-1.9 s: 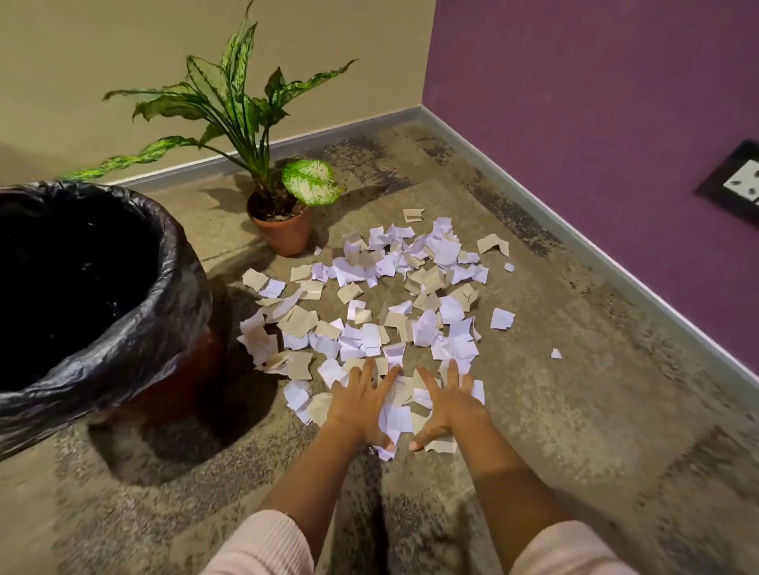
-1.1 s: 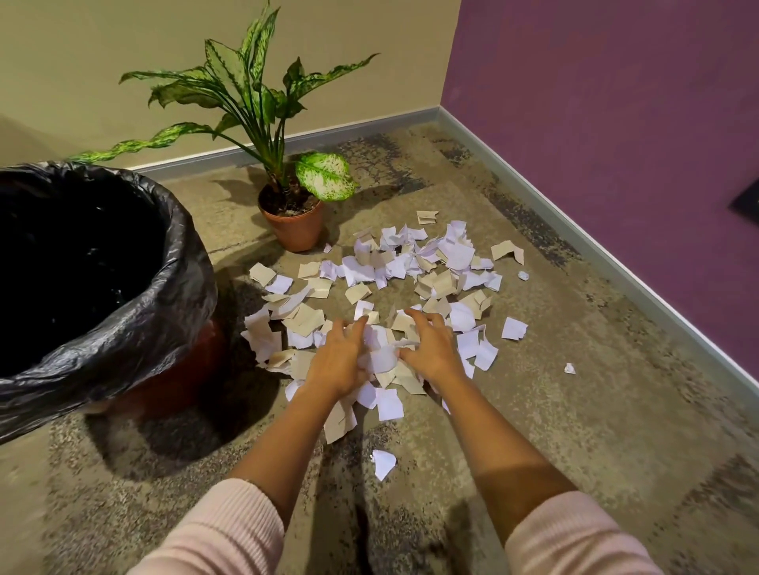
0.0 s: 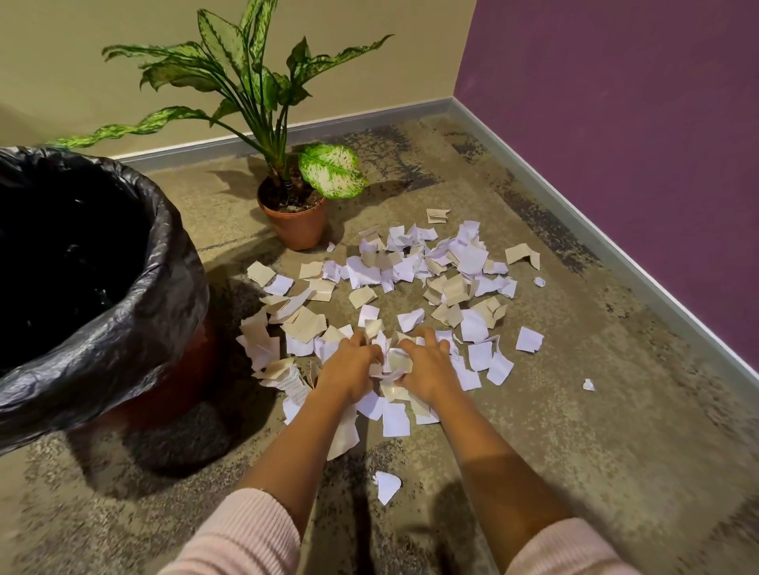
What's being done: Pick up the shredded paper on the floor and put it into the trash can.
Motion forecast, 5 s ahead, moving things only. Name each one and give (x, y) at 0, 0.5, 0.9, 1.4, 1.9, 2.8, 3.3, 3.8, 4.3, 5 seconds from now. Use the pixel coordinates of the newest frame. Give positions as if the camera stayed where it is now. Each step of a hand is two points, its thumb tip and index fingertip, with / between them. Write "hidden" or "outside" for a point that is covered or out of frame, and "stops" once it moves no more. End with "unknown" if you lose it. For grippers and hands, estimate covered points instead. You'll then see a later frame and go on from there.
bunch of white and beige paper scraps: (390, 362) (376, 345) (372, 301) (358, 251) (181, 149) (37, 255) (109, 324) (109, 324) (109, 324) hidden
bunch of white and beige paper scraps: hidden hidden (334, 404) (334, 404) (334, 404) (334, 404) (334, 404) (334, 404) (334, 404) (356, 386)
left hand: (371, 379)/(376, 360) (344, 355)/(358, 345) (332, 312)/(347, 299) (316, 259)/(337, 242) (116, 172)/(154, 155) outside/(16, 268) (2, 273)/(28, 248) (102, 202)/(117, 178) (303, 301)/(314, 274) (346, 460)/(340, 382)
right hand: (402, 377)/(397, 346) (398, 357)/(393, 329) (400, 306)/(388, 278) (386, 250)/(370, 215) (213, 171)/(202, 126) (40, 259)/(37, 228) (57, 243)/(44, 218) (148, 192)/(139, 159) (344, 296)/(337, 269) (386, 498)/(371, 395)

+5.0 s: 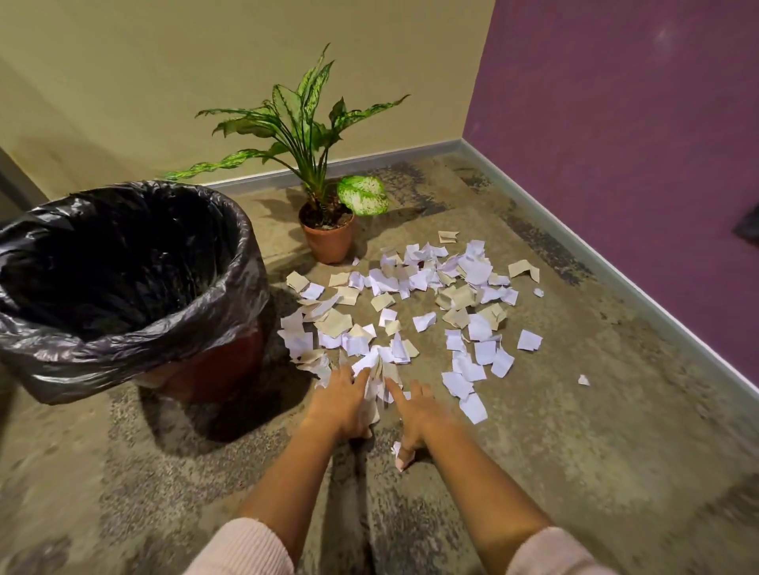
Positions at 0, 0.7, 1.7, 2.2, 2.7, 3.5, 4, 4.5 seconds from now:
bunch of white and beige paper scraps: (377, 373) (373, 382) (375, 383) (363, 377) (363, 381) (365, 367) (369, 288) (349, 201)
left hand: (369, 430)/(364, 366) (352, 428)/(356, 368) (355, 414)/(355, 359) (346, 410)/(318, 335) (363, 421)/(347, 352) (346, 386)/(346, 370) (336, 306)/(332, 298) (310, 217)/(305, 196)
right hand: (403, 463)/(390, 378) (404, 416)/(405, 399) (401, 406)/(404, 402) (370, 368)/(385, 340) (369, 414)/(359, 354) (381, 374)/(365, 352) (401, 297)/(391, 262) (382, 223)/(376, 190)

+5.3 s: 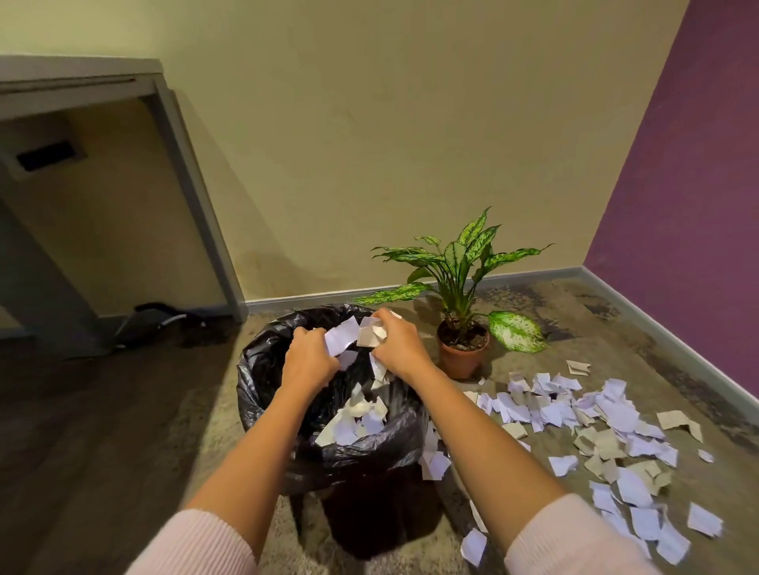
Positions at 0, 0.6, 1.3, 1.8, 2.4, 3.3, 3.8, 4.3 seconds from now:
bunch of white and beige paper scraps: (355, 336) (352, 407) stops
small bunch of white and beige paper scraps: (512, 526) (512, 526) (512, 526) (512, 526) (512, 526) (501, 523) (496, 519) (496, 526)
left hand: (335, 361)/(323, 350) (349, 358)/(320, 339) (493, 361)/(491, 350) (517, 533)/(509, 508) outside (485, 561)/(473, 543) (489, 538)/(471, 494) (485, 534)/(477, 519)
right hand: (380, 349)/(373, 324) (356, 350)/(356, 329) (497, 372)/(489, 374) (559, 528)/(544, 514) outside/(566, 566) (534, 535)/(525, 503) (518, 531)/(500, 490) (510, 533)/(505, 504)

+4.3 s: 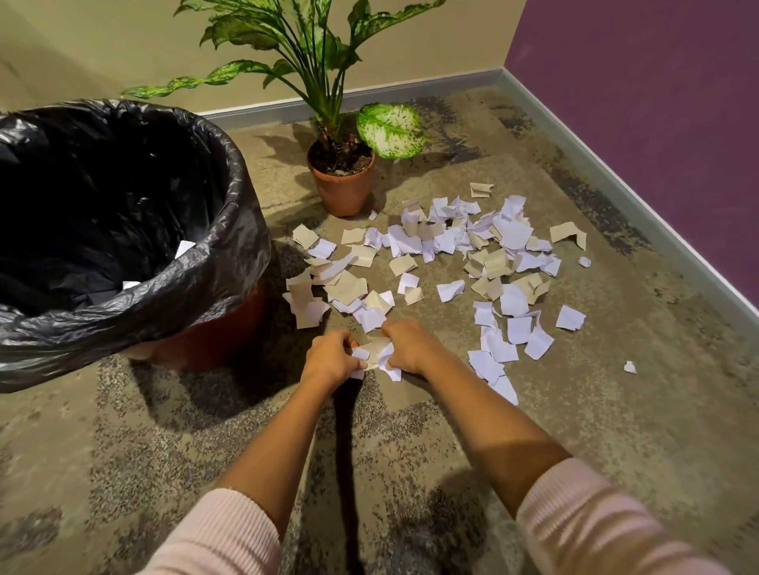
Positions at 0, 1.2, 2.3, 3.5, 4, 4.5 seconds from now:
small bunch of white and beige paper scraps: (375, 358) (371, 203) (136, 274) hidden hidden hidden
bunch of white paper scraps: (500, 347) (500, 347) (500, 347) (500, 347) (526, 354) (537, 343)
left hand: (363, 367)/(354, 356) (328, 192)/(330, 192) (86, 205)/(72, 185) (441, 347)/(443, 326) (488, 367)/(473, 352) (482, 376)/(473, 357)
right hand: (388, 362)/(386, 337) (385, 224)/(398, 223) (111, 188)/(141, 158) (499, 350)/(501, 339) (498, 391)/(504, 376) (526, 362)/(539, 359)

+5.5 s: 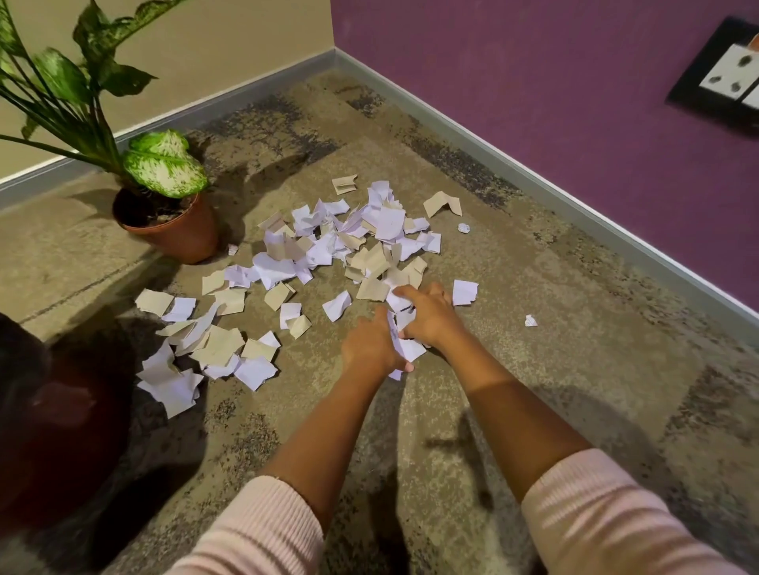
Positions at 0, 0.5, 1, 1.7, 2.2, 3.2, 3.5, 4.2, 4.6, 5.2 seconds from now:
bunch of white paper scraps: (403, 336) (397, 343) (356, 322) outside outside outside outside hidden hidden hidden
left hand: (410, 368)/(382, 315) (376, 352)/(381, 341) (321, 329)/(319, 317) outside outside outside outside (353, 333)/(337, 307) (395, 327)/(385, 315) (414, 332)/(408, 314)
right hand: (405, 331)/(396, 292) (410, 325)/(409, 316) (406, 310)/(405, 304) (105, 241)/(119, 223) outside outside (63, 233)/(57, 199) (395, 321)/(388, 300) (511, 313)/(504, 298) (492, 301)/(482, 291)

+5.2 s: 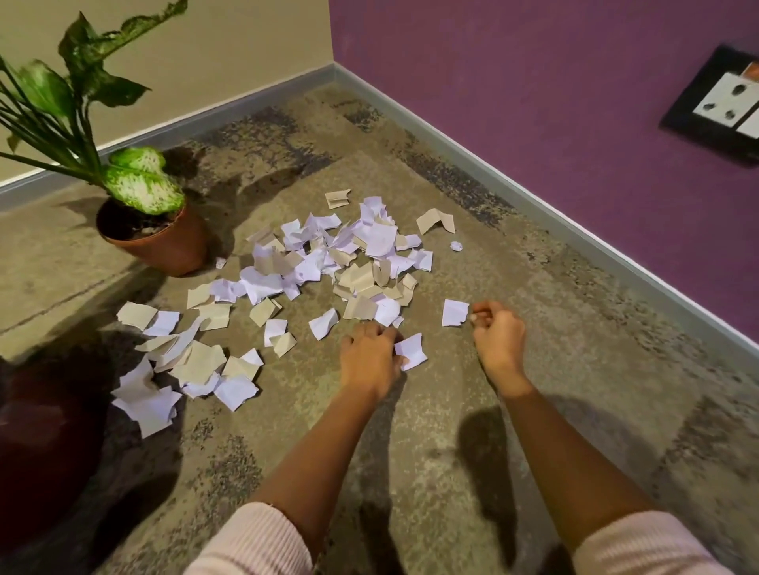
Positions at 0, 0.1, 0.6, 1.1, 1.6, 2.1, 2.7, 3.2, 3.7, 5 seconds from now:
bunch of mostly beige paper scraps: (374, 294) (374, 294) (374, 294) (365, 301) (364, 304) (364, 302) (349, 312) (271, 272) outside outside
left hand: (401, 353)/(397, 334) (402, 353)/(398, 336) (406, 347)/(399, 338) (357, 322)/(343, 311) (361, 331)/(353, 262) (344, 308)/(351, 301) (289, 331)/(294, 323) (177, 310)/(191, 295) outside outside
right hand: (482, 322)/(473, 312) (462, 313)/(455, 306) (432, 321)/(446, 302) (385, 311)/(381, 304) (377, 329)/(362, 275) (375, 319)/(365, 296) (384, 317)/(380, 292) (320, 282)/(322, 248) (5, 241)/(21, 180) outside

